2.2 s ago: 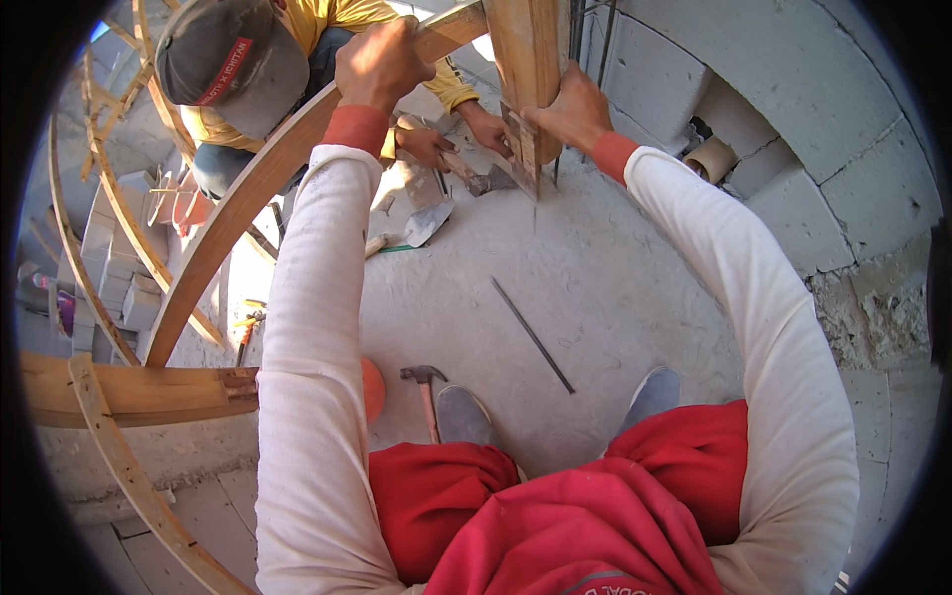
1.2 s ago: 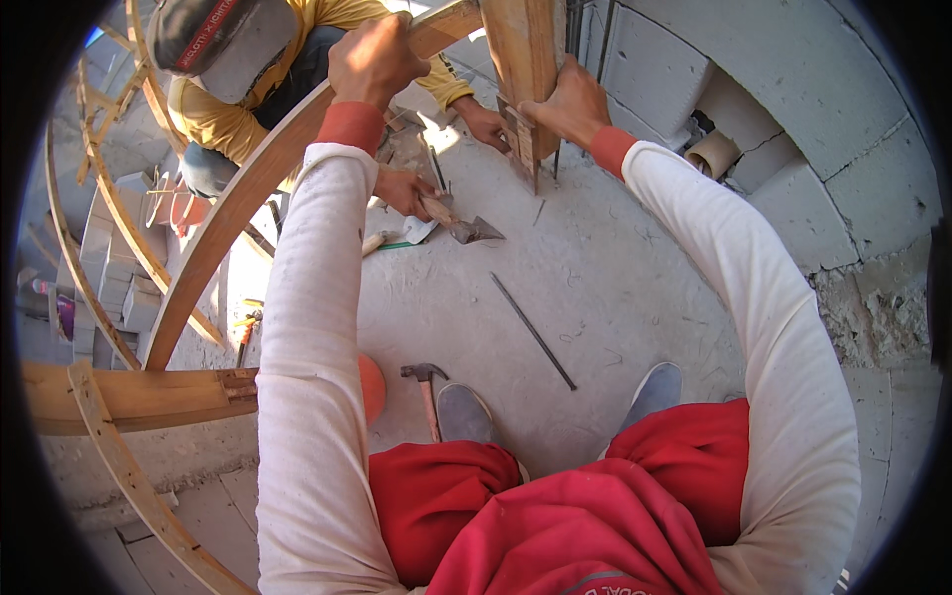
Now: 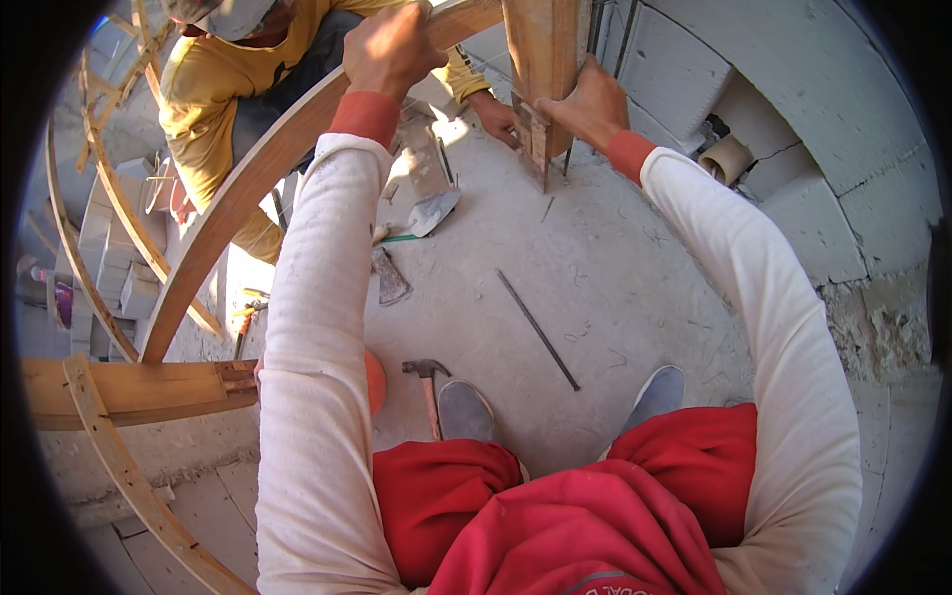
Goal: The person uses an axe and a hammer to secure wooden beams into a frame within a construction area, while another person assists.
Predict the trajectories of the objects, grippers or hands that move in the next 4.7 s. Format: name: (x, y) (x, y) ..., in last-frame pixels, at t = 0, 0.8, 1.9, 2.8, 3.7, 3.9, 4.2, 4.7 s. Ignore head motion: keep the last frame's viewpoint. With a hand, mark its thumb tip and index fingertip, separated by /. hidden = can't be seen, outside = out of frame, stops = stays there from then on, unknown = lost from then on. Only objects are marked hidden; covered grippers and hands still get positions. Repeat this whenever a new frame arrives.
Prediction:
right hand: (545, 101)/(576, 72) (547, 101)/(577, 70) (549, 107)/(583, 86) (529, 72)/(581, 35) (538, 72)/(588, 40) stops

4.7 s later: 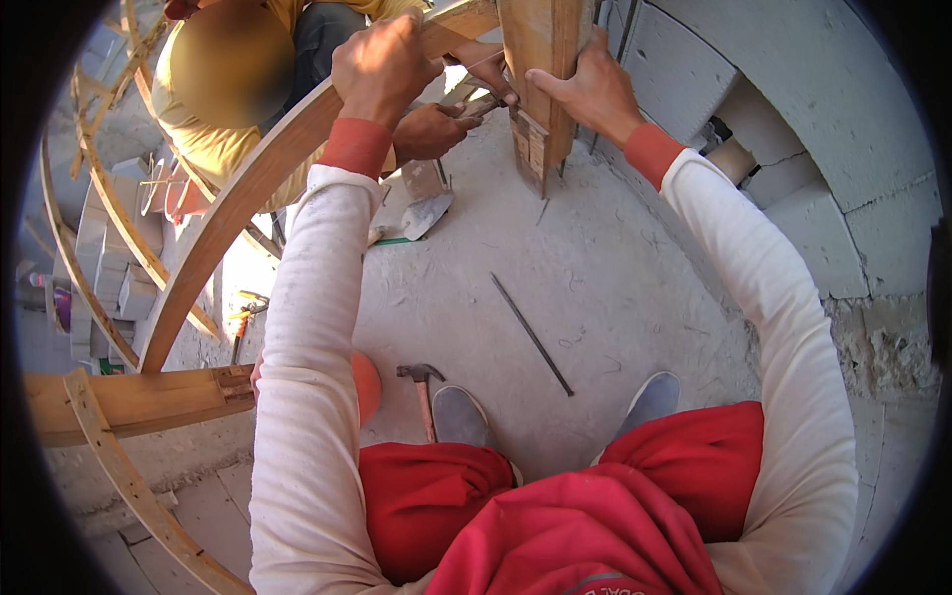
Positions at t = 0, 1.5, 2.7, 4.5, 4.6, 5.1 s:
long dark metal rod: (533, 333) (533, 333) (533, 333) (533, 333) (531, 334) (511, 239)
right hand: (534, 75)/(587, 37) (518, 77)/(567, 45) (522, 77)/(570, 46) (548, 251)/(570, 250) (537, 339)/(561, 331) (507, 241)/(523, 243)

